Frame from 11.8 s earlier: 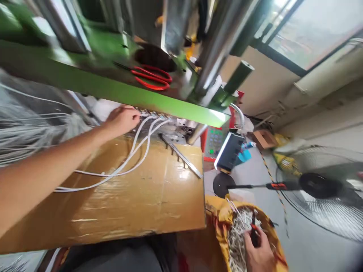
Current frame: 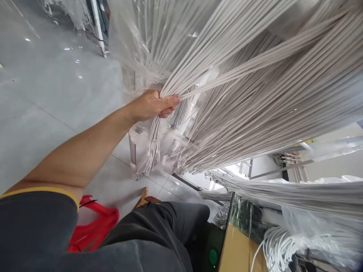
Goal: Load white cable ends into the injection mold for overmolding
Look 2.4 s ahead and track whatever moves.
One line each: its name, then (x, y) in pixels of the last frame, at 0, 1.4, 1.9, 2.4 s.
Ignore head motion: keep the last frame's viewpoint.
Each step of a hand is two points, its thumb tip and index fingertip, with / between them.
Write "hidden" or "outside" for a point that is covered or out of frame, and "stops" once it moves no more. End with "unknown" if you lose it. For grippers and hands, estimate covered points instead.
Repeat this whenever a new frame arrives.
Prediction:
thick bundle of white cables: (207, 53) hidden outside outside

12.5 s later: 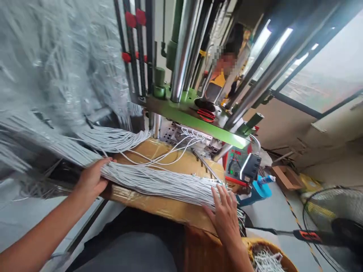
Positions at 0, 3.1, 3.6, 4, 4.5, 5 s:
pair of white cables: (167, 156) (176, 153) (177, 153) (171, 150) (174, 157) (175, 158)
metal mold insert bar: (194, 135) (194, 135) (199, 138) (201, 150) (198, 158) (198, 158)
left hand: (116, 152)/(115, 157) (190, 145)/(188, 148) (189, 144)/(189, 148) (182, 139)/(184, 145) (187, 151)/(186, 160) (188, 152)/(185, 161)

